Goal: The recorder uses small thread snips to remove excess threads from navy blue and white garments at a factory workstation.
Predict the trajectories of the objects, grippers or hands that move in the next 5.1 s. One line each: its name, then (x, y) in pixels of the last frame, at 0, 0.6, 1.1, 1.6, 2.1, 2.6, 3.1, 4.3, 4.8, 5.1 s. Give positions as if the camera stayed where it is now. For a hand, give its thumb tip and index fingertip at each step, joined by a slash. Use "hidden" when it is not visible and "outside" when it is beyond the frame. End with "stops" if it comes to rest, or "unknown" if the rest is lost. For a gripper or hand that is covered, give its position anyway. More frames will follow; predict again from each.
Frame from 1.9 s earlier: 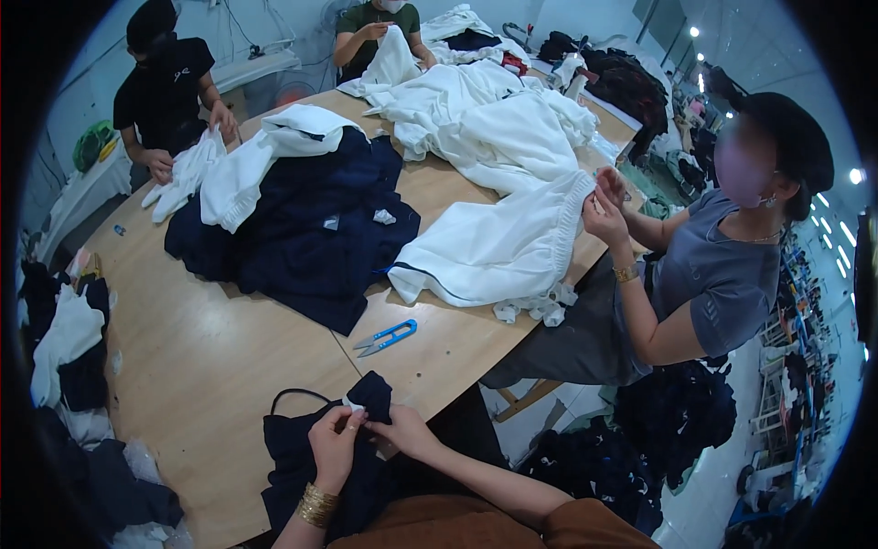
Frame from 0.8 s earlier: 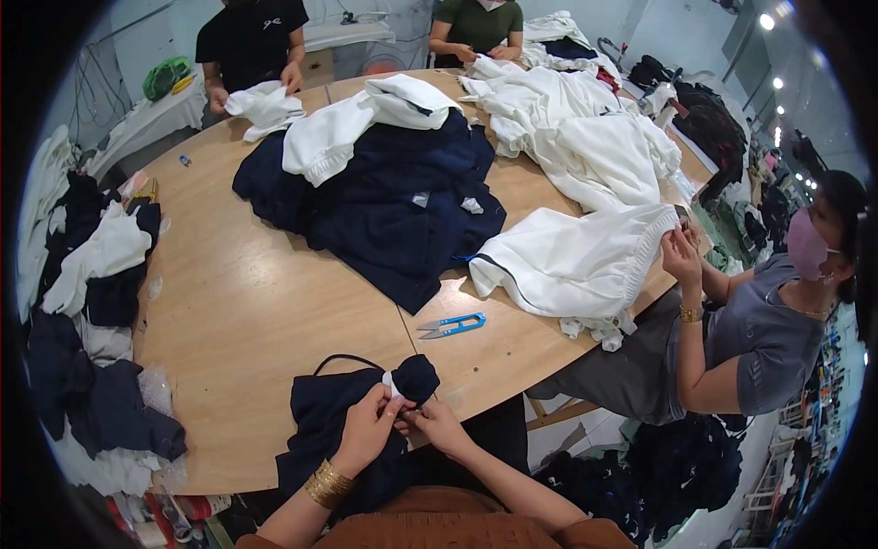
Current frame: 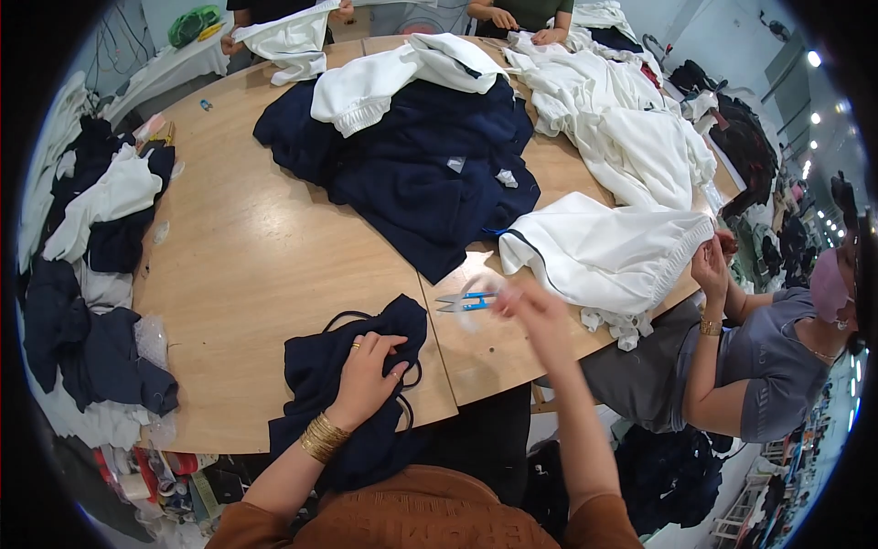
white fabric strip: (473, 292) (375, 226) stops
white fabric strip: (506, 178) (498, 179) (475, 149) (533, 346) (601, 429) (587, 463) (587, 462) (535, 436) (533, 434) (539, 439)
left hand: (402, 366)/(402, 341) (398, 370)/(395, 348) (392, 368)/(389, 346) (504, 376)/(508, 345) (556, 430)/(554, 429) (583, 467)/(589, 455) (568, 463)/(590, 432) (537, 440)/(538, 442) (536, 435)/(533, 436) (534, 431)/(529, 433)
right hand: (506, 290)/(496, 302) (511, 190)/(502, 165) (486, 152)/(484, 151) (532, 348)/(523, 345) (619, 434)/(616, 424) (599, 468)/(601, 453) (598, 469)/(596, 462) (565, 452)/(570, 436) (569, 455)/(576, 443) (543, 453)/(536, 450)

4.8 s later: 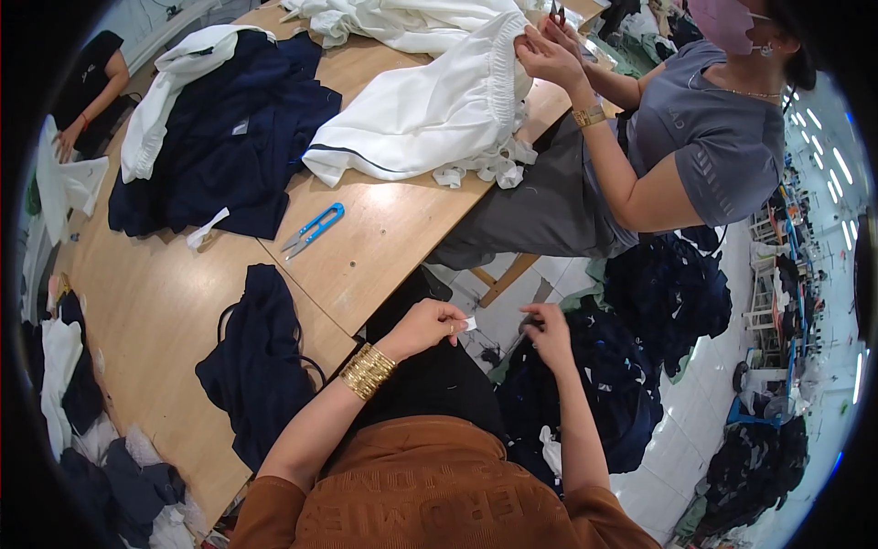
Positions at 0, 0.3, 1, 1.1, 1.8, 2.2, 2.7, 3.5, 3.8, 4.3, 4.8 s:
navy garment with drawstring: (255, 364) (255, 364) (255, 364) (255, 364) (255, 364) (255, 364) (255, 364) (255, 364) (273, 374) (264, 383) (259, 391)
white fabric strip: (468, 324) (481, 325) (483, 326) (495, 324) (469, 319) (531, 307) (547, 289) (478, 288) (296, 282) (249, 278) (233, 297)
left hand: (465, 323)/(467, 326) (461, 321)/(461, 325) (466, 325)/(464, 333) (471, 327)/(469, 336) (460, 309)/(450, 328) (491, 335)/(502, 286) (462, 306)/(461, 299) (306, 350)/(321, 345) (248, 306)/(228, 290) (233, 320)/(219, 302) (229, 348)/(223, 325)
right hand: (525, 325)/(526, 309) (494, 337)/(487, 337) (504, 324)/(502, 339) (520, 316)/(523, 335) (487, 328)/(482, 331) (542, 315)/(538, 320) (555, 298)/(554, 302) (486, 287)/(472, 279) (298, 280)/(302, 262) (252, 308)/(254, 288) (244, 351)/(230, 310)

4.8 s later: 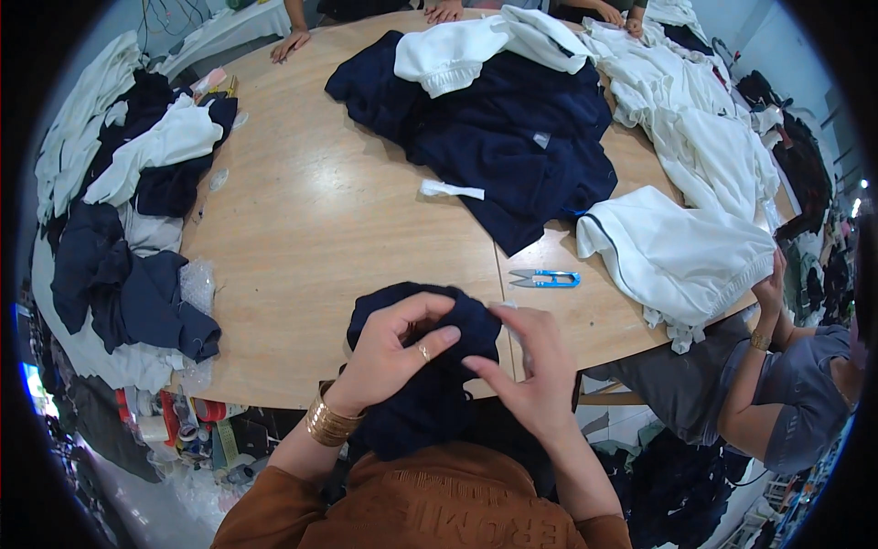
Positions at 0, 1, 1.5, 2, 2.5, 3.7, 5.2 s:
navy garment with drawstring: (418, 371) (418, 389) (413, 386) (420, 391) (421, 389) (411, 357) (416, 365)
white fabric strip: (509, 306) (504, 325) (505, 304) (494, 311) (485, 318) hidden (479, 326)
left hand: (454, 334)/(457, 307) (475, 357)/(470, 345) (466, 347)/(465, 320) (489, 345)/(475, 330) (483, 349)/(487, 326) (439, 309)/(435, 306) (452, 330)/(462, 338)
right hand: (475, 352)/(499, 314) (514, 303)/(502, 295) (512, 313)/(508, 310) (482, 346)/(474, 334) (498, 375)/(491, 365) (462, 337)/(467, 331) (500, 318)/(495, 330)

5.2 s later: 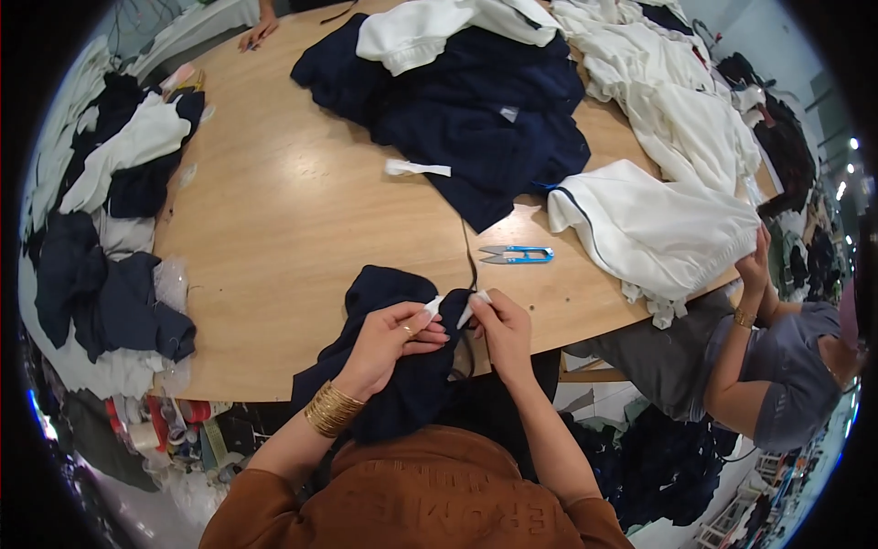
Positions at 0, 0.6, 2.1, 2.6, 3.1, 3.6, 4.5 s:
navy garment with drawstring: (391, 350) (393, 353) (382, 356) (389, 351) (400, 359) (421, 343) (399, 342)
white fabric strip: (453, 307) (467, 320) (449, 345) (459, 346) (454, 331) (454, 330) (422, 340)
left hand: (424, 312)/(436, 320) (457, 321)/(465, 321) (444, 361)/(438, 357) (451, 353)/(456, 342) (444, 338)/(447, 341) (448, 331)/(444, 338) (409, 342)/(420, 344)
right hand: (474, 298)/(470, 311) (470, 343)/(471, 343) (461, 361)/(459, 354) (469, 353)/(474, 340) (451, 365)/(469, 336) unknown

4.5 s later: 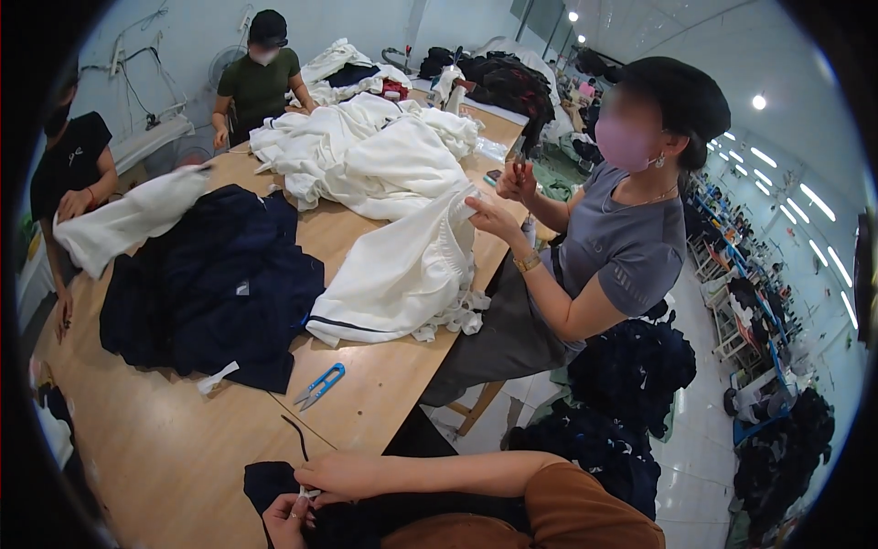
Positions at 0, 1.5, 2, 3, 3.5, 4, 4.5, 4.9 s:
navy garment with drawstring: (295, 505) (316, 512) (328, 528) (304, 525) stops
white fabric strip: (307, 493) (332, 500) outside (309, 502) (296, 518) (294, 521) (304, 514) (316, 514)
left hand: (300, 500)/(310, 496) (318, 514)/(317, 525) outside (298, 503)/(306, 509) (303, 526)/(303, 519) (300, 530)/(300, 529) (305, 522)/(300, 519) (316, 519)/(308, 512)
right hand: (321, 503)/(312, 482) (341, 481)/(345, 477) outside/(376, 543) (318, 499)/(319, 492) (289, 517)/(295, 511) (309, 527)/(301, 520) (319, 516)/(314, 510) (329, 511)/(320, 503)

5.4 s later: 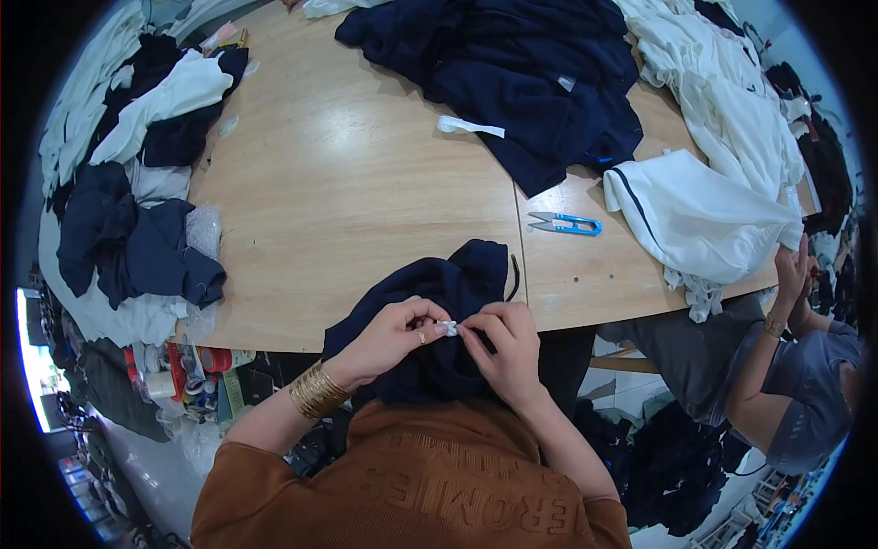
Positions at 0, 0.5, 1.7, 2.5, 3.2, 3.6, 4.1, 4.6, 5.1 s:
navy garment with drawstring: (423, 323) (426, 322) (433, 320) (552, 398) (496, 481) (494, 474) (489, 546) hidden hidden
white fabric strip: (449, 328) (459, 330) (485, 345) (574, 410) hidden hidden hidden hidden hidden
blue thread snips: (567, 224) (567, 224) (567, 224) (567, 224) (567, 224) (567, 224) (567, 224) (567, 224) (556, 247)
left hand: (444, 329)/(448, 328) (455, 334)/(455, 332) (468, 349)/(464, 346) (570, 422)/(574, 420) (534, 343)/(547, 338) (531, 335)/(541, 333) (545, 347)/(551, 342) (552, 345)/(555, 338) (438, 209)/(443, 204)
right hand: (463, 332)/(473, 322) (466, 336)/(481, 333) (504, 350)/(512, 345) (514, 402)/(543, 350) (526, 441)/(518, 439) (523, 449)/(529, 454) outside (601, 305)/(606, 289) (557, 256)/(566, 242)

